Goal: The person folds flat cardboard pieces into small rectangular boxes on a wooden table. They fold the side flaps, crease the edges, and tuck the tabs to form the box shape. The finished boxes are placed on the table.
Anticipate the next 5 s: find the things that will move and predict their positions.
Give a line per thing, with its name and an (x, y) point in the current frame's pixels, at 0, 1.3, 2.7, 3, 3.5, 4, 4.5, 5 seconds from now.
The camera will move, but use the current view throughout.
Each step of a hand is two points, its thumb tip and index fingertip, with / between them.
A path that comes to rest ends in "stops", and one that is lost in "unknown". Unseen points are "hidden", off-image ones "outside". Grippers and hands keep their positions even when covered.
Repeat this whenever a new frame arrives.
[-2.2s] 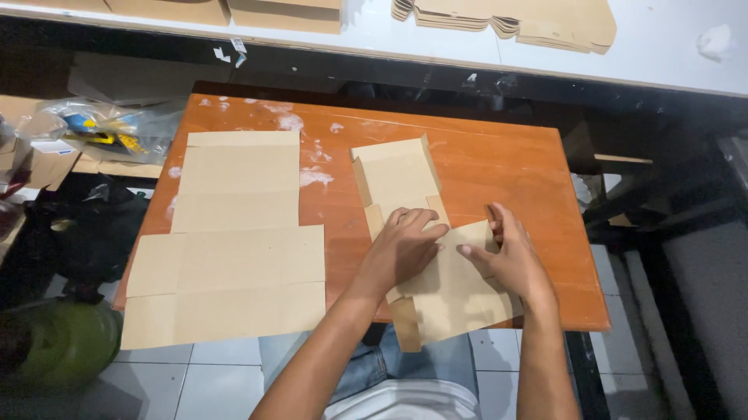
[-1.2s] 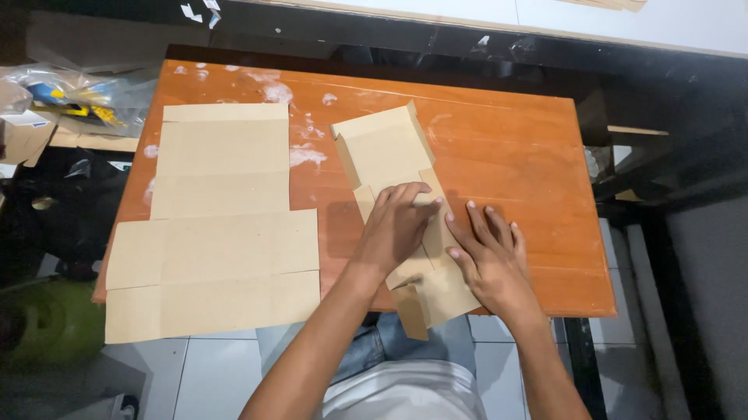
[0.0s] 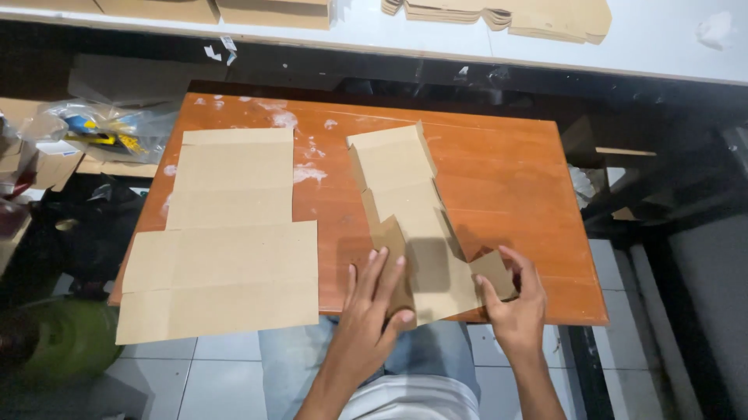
brown cardboard box blank: (411, 228) (425, 226) (419, 204) (426, 203) (429, 231) (419, 221) (420, 223) (416, 228)
left hand: (407, 304)/(402, 256) (426, 329)/(411, 277) (389, 251)/(357, 190) (391, 243)/(363, 194) (373, 191)/(377, 159) (355, 192)/(353, 167) (361, 195)/(367, 167) (366, 201)/(375, 178)
right hand: (477, 278)/(499, 248) (465, 323)/(482, 310) (470, 246)/(448, 198) (470, 243)/(469, 207) (464, 238)/(462, 207) (467, 249)/(475, 187) (465, 252)/(474, 170) (468, 245)/(469, 168)

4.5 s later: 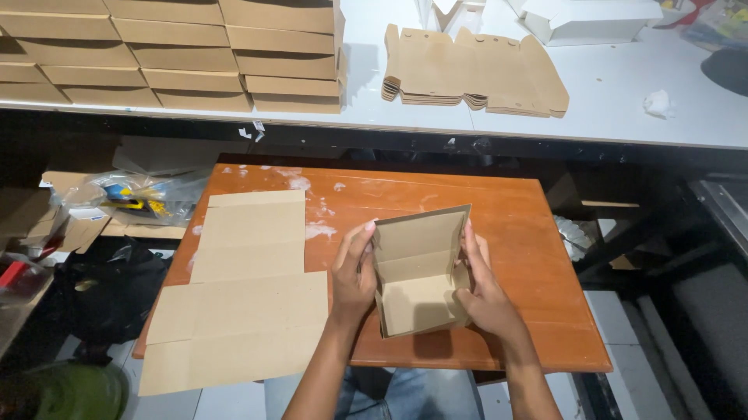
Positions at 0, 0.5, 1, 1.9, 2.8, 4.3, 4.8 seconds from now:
brown cardboard box blank: (421, 271) (417, 275) (419, 279) (423, 295) (423, 294) (418, 303) (407, 300)
left hand: (368, 247)/(372, 222) (372, 252)/(379, 231) (375, 252)/(379, 231) (361, 249)/(365, 230) (382, 250)/(394, 228) (371, 354)/(398, 336) (375, 350)/(387, 324)
right hand: (464, 298)/(465, 223) (466, 290)/(460, 221) (455, 265)/(473, 225) (487, 244)/(521, 230) (481, 258)/(496, 225) (464, 303)/(458, 268) (464, 321)/(459, 293)

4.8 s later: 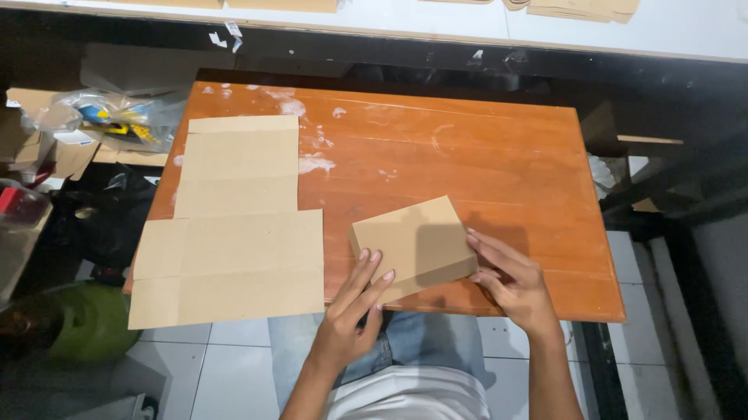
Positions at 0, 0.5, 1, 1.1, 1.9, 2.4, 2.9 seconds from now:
brown cardboard box blank: (414, 247) (409, 242) (409, 245) (404, 242) (391, 243) (386, 243) (391, 237)
left hand: (376, 299)/(390, 274) (370, 295)/(383, 274) (369, 290)/(381, 279) (371, 283)/(381, 279) (334, 284)/(330, 264) (349, 291)/(337, 266) (343, 286)/(347, 282)
right hand: (475, 270)/(472, 240) (470, 255)/(469, 247) (469, 261)/(477, 238) (466, 261)/(470, 243) (452, 263)/(453, 246) (446, 264)/(446, 251) (447, 258)/(450, 252)

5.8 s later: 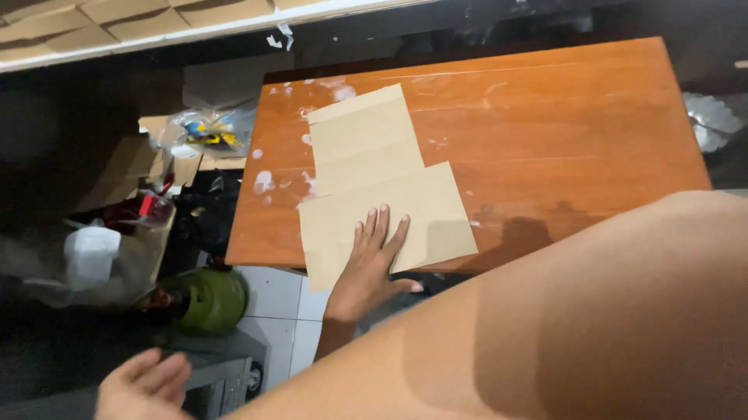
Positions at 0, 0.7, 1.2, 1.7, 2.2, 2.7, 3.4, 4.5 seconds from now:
brown cardboard box blank: (376, 187) (414, 196) (432, 188) (431, 188) (419, 195) (425, 193) (430, 190) (434, 209)
left hand: (421, 287)/(406, 221) (416, 246)/(391, 251) (430, 234)/(429, 198) (432, 278)/(424, 212) (395, 249)/(402, 238) (410, 217)/(405, 187) (410, 212)/(405, 184) (458, 272)/(425, 251)

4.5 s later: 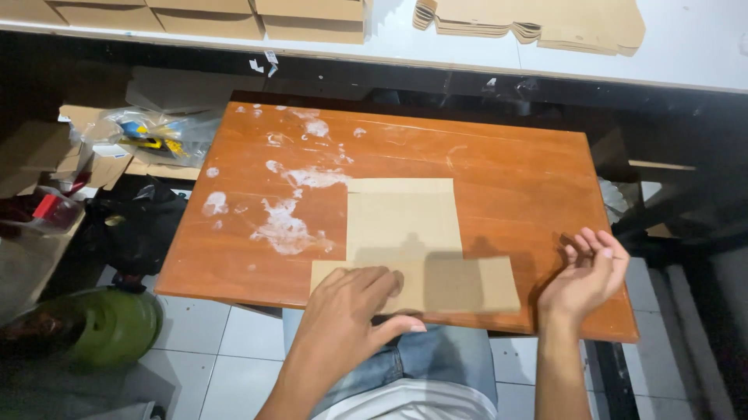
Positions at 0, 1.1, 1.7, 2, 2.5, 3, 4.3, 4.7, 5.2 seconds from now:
brown cardboard box blank: (409, 254) (406, 235) (403, 242) (403, 241) (405, 249) (410, 233) stops
left hand: (422, 317)/(388, 293) (402, 205)/(395, 169) (394, 175)/(393, 157) (382, 163)/(382, 151) (378, 165)/(375, 153) (376, 177)/(380, 161) (396, 217)/(384, 156) (394, 222)/(385, 154) (396, 223)/(384, 153)
right hand: (599, 244)/(596, 233) (415, 180)/(411, 138) (397, 187)/(391, 154) (421, 167)/(419, 149) (425, 161)/(421, 155) (436, 172)/(437, 169) (395, 188)/(393, 158) (392, 199)/(392, 165) (406, 190)/(412, 156)

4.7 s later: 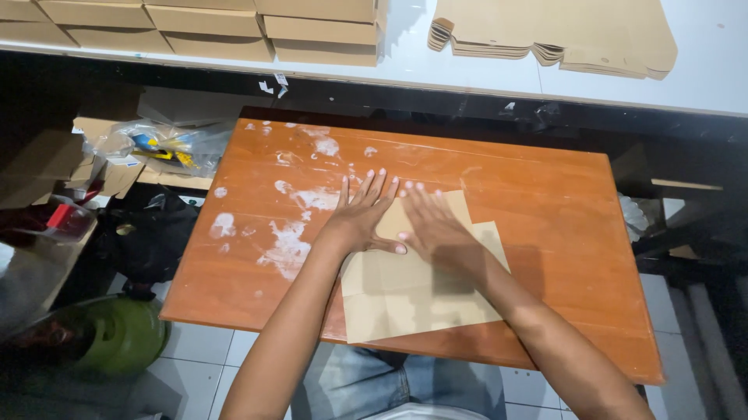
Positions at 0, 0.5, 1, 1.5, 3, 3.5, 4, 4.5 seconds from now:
brown cardboard box blank: (421, 266) (421, 269) (421, 268) (413, 260) (424, 241) stops
left hand: (405, 254)/(397, 181) (407, 256)/(396, 181) (392, 241)/(397, 197) (363, 175)/(351, 168) (368, 299)/(344, 292) (365, 293)/(340, 282) (381, 322)/(346, 288) (368, 322)/(362, 294)
right hand: (403, 229)/(404, 193) (418, 219)/(424, 183) (436, 239)/(418, 200) (408, 237)/(398, 211) (410, 229)/(405, 194) stops

